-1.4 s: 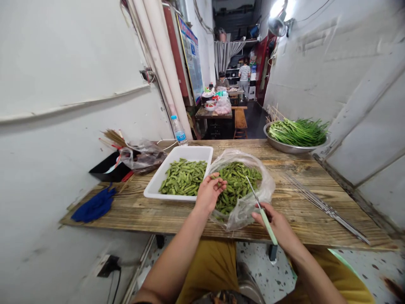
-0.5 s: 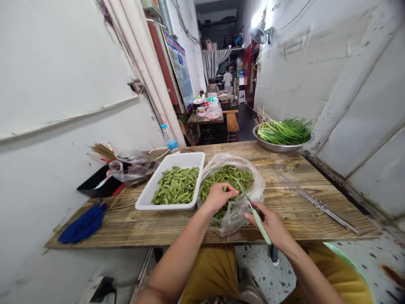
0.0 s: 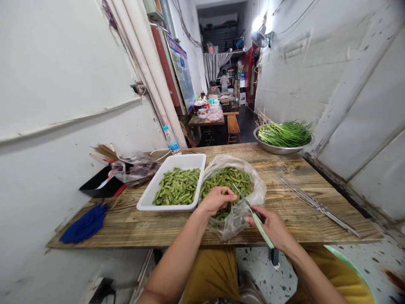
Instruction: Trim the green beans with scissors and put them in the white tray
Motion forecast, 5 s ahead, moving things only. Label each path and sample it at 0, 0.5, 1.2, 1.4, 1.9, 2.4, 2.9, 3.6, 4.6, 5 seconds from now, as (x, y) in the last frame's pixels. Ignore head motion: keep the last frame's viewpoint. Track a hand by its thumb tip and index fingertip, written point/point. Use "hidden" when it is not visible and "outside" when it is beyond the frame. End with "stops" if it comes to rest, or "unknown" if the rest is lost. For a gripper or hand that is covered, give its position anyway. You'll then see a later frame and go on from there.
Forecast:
green bean pod: hidden hidden hidden hidden hidden (238, 196) (233, 189) (216, 186) hidden hidden
left hand: (239, 197)/(233, 198) (237, 192)/(232, 194) (233, 186)/(228, 194) (192, 176)/(192, 175) (229, 191)/(231, 194) (240, 197)/(238, 195) (237, 190)/(234, 188) (217, 184)/(215, 184) (240, 186)/(239, 190) (241, 190)/(240, 193)

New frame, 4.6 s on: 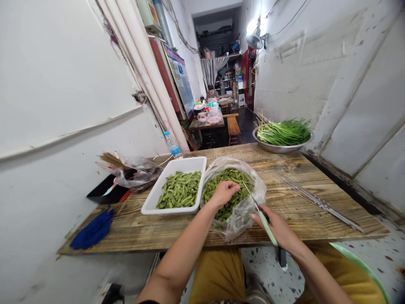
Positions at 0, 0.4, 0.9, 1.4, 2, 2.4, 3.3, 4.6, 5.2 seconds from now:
scissors with pale green handle: (260, 213) (255, 211) (254, 214) (257, 214) (251, 214) (260, 225) (251, 216) (249, 215) (257, 211)
green bean pod: (239, 187) (239, 189) (237, 196) (231, 194) hidden hidden hidden hidden hidden
left hand: (240, 186)/(239, 189) (241, 189)/(240, 193) (241, 196)/(236, 199) (234, 189)/(231, 191) (218, 186)/(217, 186) (221, 196)/(224, 192) (235, 195)/(236, 198) (239, 197)/(236, 195) (221, 187)/(220, 186)
right hand: (253, 216)/(252, 207) (249, 214)/(247, 209) (248, 216)/(249, 215) (248, 217)/(248, 213) (243, 216)/(245, 218) (253, 222)/(258, 236) (245, 220)/(246, 207) (242, 218)/(242, 211) (248, 215)/(249, 211)

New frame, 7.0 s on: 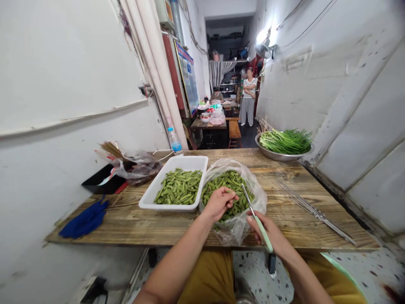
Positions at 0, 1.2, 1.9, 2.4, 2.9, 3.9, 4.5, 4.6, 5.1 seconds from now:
left hand: (236, 194)/(232, 194) (220, 194)/(222, 193) (235, 193)/(235, 191) (238, 199)/(238, 198) (236, 192)/(232, 191) (223, 191)/(224, 194) (234, 192)/(234, 190) (235, 194)/(235, 191) (239, 197)/(237, 200)

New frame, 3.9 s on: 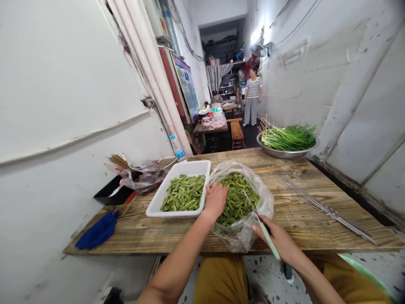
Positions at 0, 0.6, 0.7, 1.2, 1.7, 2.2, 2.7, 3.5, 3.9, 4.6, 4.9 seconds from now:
left hand: (227, 194)/(228, 196) (237, 194)/(237, 192) (239, 195)/(239, 193) (242, 199)/(241, 202) (236, 193)/(232, 190) (242, 196)/(241, 192) (243, 197)/(242, 198) (231, 197)/(234, 199) (240, 199)/(241, 198) (237, 198)/(235, 197) (237, 198)/(237, 200)
right hand: (254, 228)/(252, 222) (249, 222)/(250, 215) (249, 222)/(249, 215) (252, 221)/(250, 214) (251, 221)/(249, 218) (249, 222)/(248, 218) (248, 224)/(246, 218) (253, 228)/(251, 223) (250, 226)/(249, 218) (251, 224)/(251, 215) (248, 225)/(250, 214)

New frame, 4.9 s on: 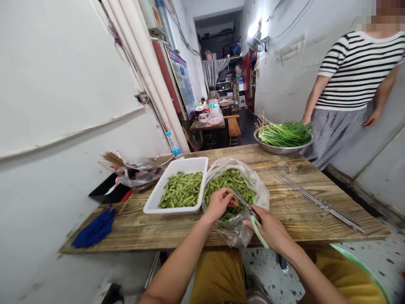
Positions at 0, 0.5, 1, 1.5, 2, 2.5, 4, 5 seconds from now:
green bean pod: hidden hidden hidden hidden hidden hidden (227, 196) (233, 191)
left hand: (235, 194)/(235, 195) (240, 200)/(238, 207) (229, 196)/(231, 199) (221, 200)/(222, 199) (232, 191)/(231, 189) (236, 194)/(234, 192) (225, 195)/(228, 197) (235, 194)/(239, 192)
right hand: (245, 220)/(247, 208) (247, 218)/(248, 210) (250, 217)/(250, 211) (251, 218)/(252, 209) (247, 217)/(249, 213) (244, 215)/(244, 218) (248, 220)/(248, 219) (248, 220)/(248, 215)

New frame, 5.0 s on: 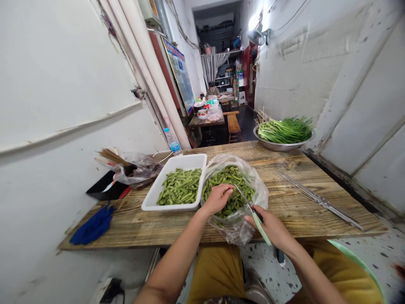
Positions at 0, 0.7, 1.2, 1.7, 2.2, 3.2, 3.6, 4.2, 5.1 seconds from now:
left hand: (234, 191)/(238, 189) (237, 190)/(239, 199) (233, 191)/(231, 190) (232, 190)/(229, 193) (217, 177)/(217, 177) (238, 190)/(239, 196) (236, 192)/(235, 197) (231, 185)/(226, 186) (201, 179)/(200, 177)
right hand: (247, 217)/(247, 212) (245, 216)/(245, 209) (247, 215)/(246, 208) (245, 217)/(247, 222) (250, 219)/(249, 216) (246, 214)/(244, 208) (245, 215)/(245, 214) (243, 215)/(243, 210) (241, 215)/(243, 216)

